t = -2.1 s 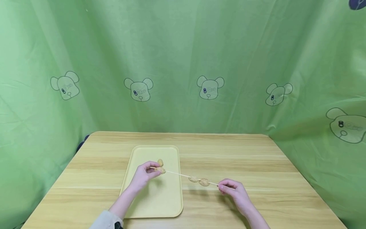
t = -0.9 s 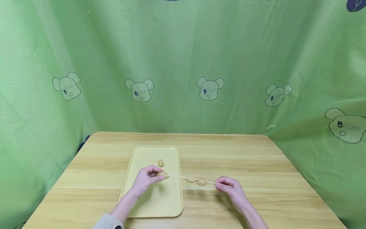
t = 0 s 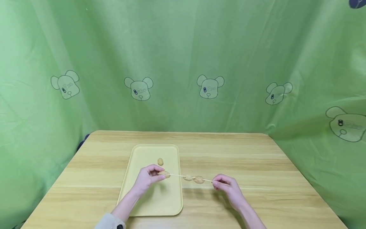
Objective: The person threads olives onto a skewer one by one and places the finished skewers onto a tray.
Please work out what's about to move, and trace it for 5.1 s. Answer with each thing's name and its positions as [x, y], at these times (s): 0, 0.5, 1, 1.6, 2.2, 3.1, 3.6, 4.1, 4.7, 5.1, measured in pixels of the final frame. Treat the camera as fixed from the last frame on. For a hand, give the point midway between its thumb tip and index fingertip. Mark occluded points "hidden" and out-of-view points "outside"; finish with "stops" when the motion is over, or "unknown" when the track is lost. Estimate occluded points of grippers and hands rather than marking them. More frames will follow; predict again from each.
wooden skewer with olives: [193, 178] [193, 179] [191, 177] [190, 177] [189, 176] [186, 177] [185, 177] [186, 179] stops
right hand: [221, 182] [220, 182] [218, 182] [218, 181] [216, 180] [213, 181] [212, 180] [213, 183] stops

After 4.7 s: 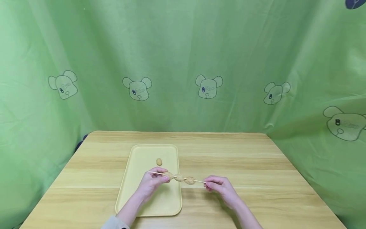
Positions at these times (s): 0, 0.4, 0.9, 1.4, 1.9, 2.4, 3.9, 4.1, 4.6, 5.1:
wooden skewer with olives: [185, 179] [185, 179] [186, 180] [189, 176] [194, 173] [200, 172] [201, 172] [201, 173] [203, 176] [203, 177]
yellow-brown olive: [168, 176] [168, 176] [169, 177] [174, 173] [180, 169] [184, 166] [184, 167] [185, 168] [188, 171] [187, 173]
yellow-brown olive: [159, 162] [159, 162] [159, 162] [159, 162] [159, 162] [160, 163] [161, 162] [163, 162] [167, 163] [164, 164]
left hand: [177, 174] [177, 174] [178, 175] [177, 168] [165, 157] [167, 156] [173, 161] [174, 161] stops
right hand: [213, 182] [212, 183] [213, 184] [217, 181] [223, 179] [226, 178] [226, 180] [227, 180] [231, 182] [231, 183]

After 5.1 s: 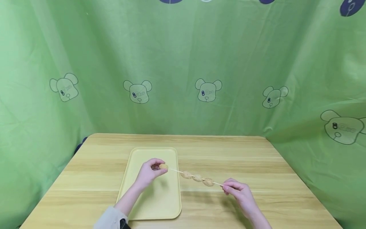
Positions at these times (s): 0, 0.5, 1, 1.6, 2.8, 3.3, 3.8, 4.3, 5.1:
wooden skewer with olives: [202, 179] [201, 180] [201, 180] [201, 180] [200, 181] [197, 180] [196, 180] [193, 179] [191, 180]
yellow-brown olive: [186, 175] [184, 176] [185, 177] [186, 177] [184, 177] [182, 177] [179, 177] [176, 177] [175, 177]
yellow-brown olive: [164, 167] [162, 168] [163, 168] [162, 168] [163, 170] [162, 171] [162, 171] stops
left hand: [175, 166] [174, 168] [174, 168] [173, 168] [175, 170] [174, 172] stops
right hand: [230, 186] [229, 186] [229, 186] [230, 187] [228, 188] [226, 186] [223, 185] [221, 184] [219, 184]

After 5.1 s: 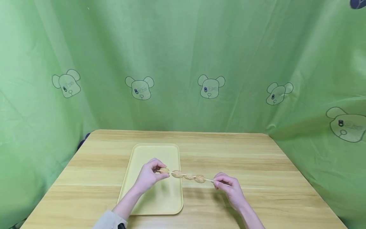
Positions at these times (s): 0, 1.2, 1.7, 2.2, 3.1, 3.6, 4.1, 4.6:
wooden skewer with olives: [193, 177] [188, 178] [179, 182] [176, 180] [163, 171] [158, 174] [155, 176] hidden
yellow-brown olive: [177, 174] [173, 173] [164, 173] [164, 165] [157, 155] [156, 158] [154, 160] hidden
yellow-brown olive: [164, 171] [162, 168] [156, 165] [158, 158] [155, 148] [155, 151] [154, 153] hidden
left hand: [177, 171] [175, 168] [168, 162] [158, 159] [135, 186] [135, 193] [134, 194] unknown
right hand: [222, 181] [217, 185] [204, 194] [196, 193] [175, 182] [167, 183] [163, 185] unknown

